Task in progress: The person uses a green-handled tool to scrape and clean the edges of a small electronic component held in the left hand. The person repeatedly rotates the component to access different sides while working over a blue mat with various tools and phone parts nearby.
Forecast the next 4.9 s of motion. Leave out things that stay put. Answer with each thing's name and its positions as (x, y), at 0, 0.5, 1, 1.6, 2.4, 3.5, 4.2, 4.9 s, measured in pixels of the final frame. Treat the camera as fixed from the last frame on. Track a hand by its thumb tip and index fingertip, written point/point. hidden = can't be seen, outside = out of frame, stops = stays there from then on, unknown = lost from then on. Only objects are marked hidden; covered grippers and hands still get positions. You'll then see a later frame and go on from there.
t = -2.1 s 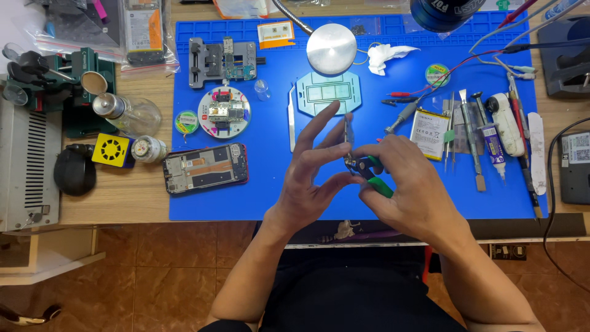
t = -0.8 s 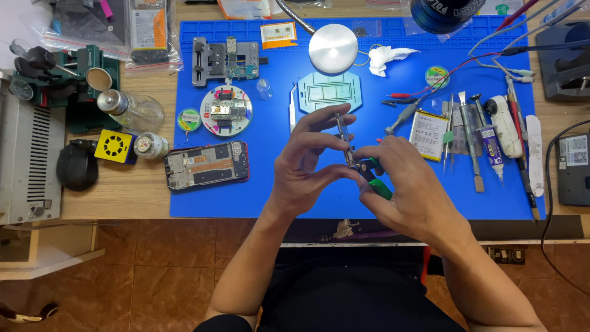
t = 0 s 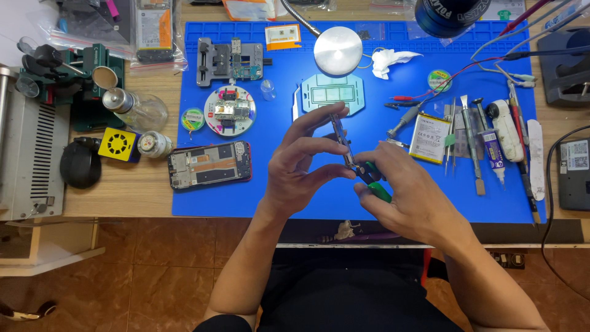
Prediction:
green-handled cutting pliers: (371, 178) (367, 180) (367, 176) (365, 174) (364, 172) (359, 173) (363, 173) (361, 167)
small phone circuit board: (342, 141) (342, 145) (341, 142) (338, 141) (332, 138) (330, 143) (335, 143) (336, 140)
left hand: (356, 172)/(347, 149) (357, 174)/(347, 152) (356, 175)/(347, 148) (351, 170)/(339, 145) (348, 165)/(338, 147) (343, 168)/(336, 151) (349, 170)/(341, 149) (348, 166)/(341, 145)
right hand: (356, 187)/(350, 161) (357, 185)/(353, 162) (358, 180)/(352, 158) (353, 178)/(346, 149) (354, 184)/(344, 155) (359, 179)/(350, 161) (358, 184)/(349, 159) (360, 173)/(359, 159)

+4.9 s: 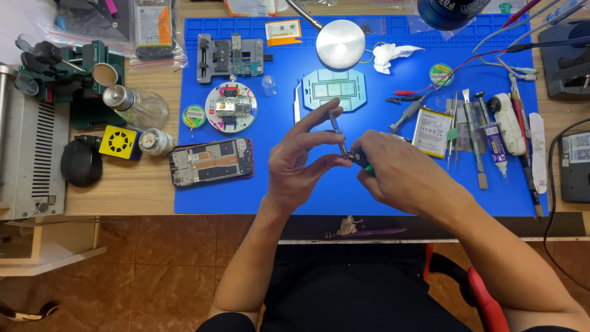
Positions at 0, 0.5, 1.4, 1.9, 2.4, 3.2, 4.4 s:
left hand: (351, 159)/(344, 138) (348, 156)/(337, 132) (348, 157)/(337, 127) (351, 162)/(337, 130) (348, 159)/(338, 133) (346, 148)/(335, 123) (350, 156)/(346, 123)
right hand: (362, 167)/(361, 153) (358, 166)/(357, 149) (362, 173)/(365, 158) (355, 175)/(353, 156) (357, 169)/(358, 162) (354, 159)/(359, 155) (356, 190)/(351, 199)

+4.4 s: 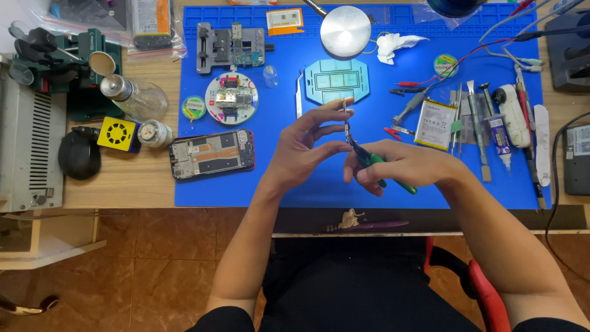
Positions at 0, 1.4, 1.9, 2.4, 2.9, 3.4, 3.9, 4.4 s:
green-handled cutting pliers: (371, 162) (373, 155) (375, 155) (374, 153) (376, 154) (378, 156) (386, 146) (381, 146)
small phone circuit board: (348, 126) (341, 123) (341, 121) (340, 120) (341, 122) (339, 121) (348, 131) (355, 148)
left hand: (353, 148)/(349, 114) (347, 149)/(337, 110) (347, 149)/(336, 111) (346, 148)/(336, 111) (347, 146)/(337, 110) (349, 147)/(338, 115) (346, 149)/(347, 116) (349, 150)/(361, 128)
right hand: (359, 183)/(354, 191) (370, 165)/(358, 134) (372, 165)/(360, 135) (373, 164)/(359, 135) (371, 166)/(359, 142) (375, 166)/(362, 142) (383, 150)/(373, 120) (377, 148)/(371, 112)

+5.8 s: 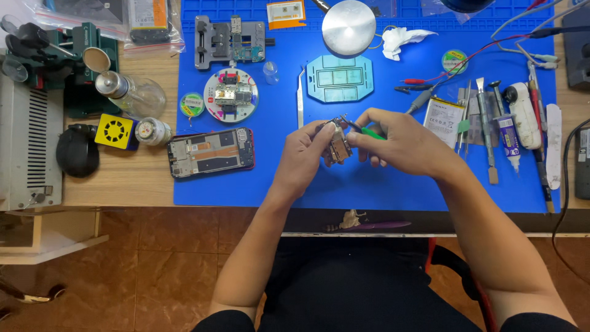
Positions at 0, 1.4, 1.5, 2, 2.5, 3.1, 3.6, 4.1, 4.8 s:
green-handled cutting pliers: (367, 133) (362, 130) (362, 130) (365, 132) (366, 135) (372, 138) (376, 139) (373, 139) (379, 150)
small phone circuit board: (336, 141) (327, 144) (327, 145) (328, 148) (336, 152) (349, 155) (349, 152) (353, 153) (361, 160)
left hand: (331, 125)/(343, 125) (327, 124)/(339, 132) (327, 125)/(340, 136) (326, 129)/(339, 137) (334, 131)/(347, 138) (349, 133)/(366, 139) (351, 138)/(360, 129) (345, 127)/(362, 137) (351, 135)/(369, 141)
right hand: (348, 138)/(352, 142) (354, 130)/(343, 112) (353, 130)/(344, 113) (351, 133)/(341, 115) (355, 133)/(348, 123) (357, 131)/(356, 127) (363, 129)/(357, 125) (357, 130)/(361, 126) (369, 164)/(367, 137)

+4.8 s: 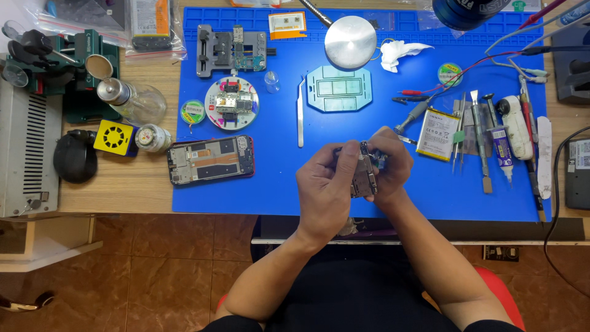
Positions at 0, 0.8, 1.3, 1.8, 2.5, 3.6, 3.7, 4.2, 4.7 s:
green-handled cutting pliers: (378, 160) (370, 166) (375, 160) (374, 161) (377, 161) (362, 157) (363, 157) (378, 158) (369, 151)
small phone circuit board: (361, 171) (343, 162) (343, 155) (342, 157) (346, 157) (338, 151) (337, 152) (340, 160) (325, 153)
left hand: (352, 146)/(369, 151) (336, 149)/(348, 137) (338, 154)/(350, 134) (343, 157)/(352, 137) (345, 159)/(355, 142) (353, 142)/(357, 138) (352, 140)/(356, 137) (355, 146)/(361, 149) (339, 151)/(338, 134)
right hand: (368, 173)/(366, 147) (360, 158)/(354, 144) (368, 157)/(361, 139) (368, 158)/(361, 141) (372, 153)/(362, 143) (356, 158)/(358, 146) (357, 159)/(357, 148) (362, 155)/(359, 145) (363, 158)/(361, 146)

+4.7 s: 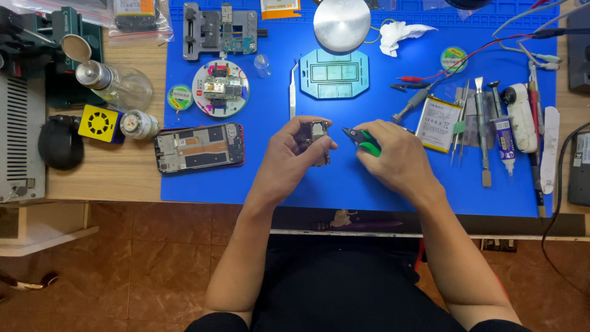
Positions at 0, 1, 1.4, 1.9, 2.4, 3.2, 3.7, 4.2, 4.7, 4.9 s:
green-handled cutting pliers: (364, 140) (360, 149) (360, 150) (360, 149) (366, 161) (362, 171) (362, 173) (361, 171) (362, 170) (363, 160)
small phone circuit board: (316, 142) (313, 152) (315, 153) (314, 152) (316, 161) (321, 168) (320, 168) (318, 168) (316, 170) (319, 145)
left hand: (331, 141)/(331, 122) (328, 156)/(337, 136) (329, 157)/(338, 137) (327, 145)/(342, 140) (329, 164)/(336, 142) (331, 173)/(342, 148) (331, 175)/(341, 150) (329, 175)/(339, 148) (330, 177)/(340, 150) (324, 159)/(326, 127)
right hand: (357, 147)/(356, 135) (358, 148)/(346, 132) (359, 150)/(347, 134) (358, 151)/(349, 133) (363, 168)/(342, 164) (350, 174)/(337, 160) (350, 173)/(335, 158) (350, 171)/(332, 156) (350, 170)/(336, 157) (349, 157)/(340, 143)

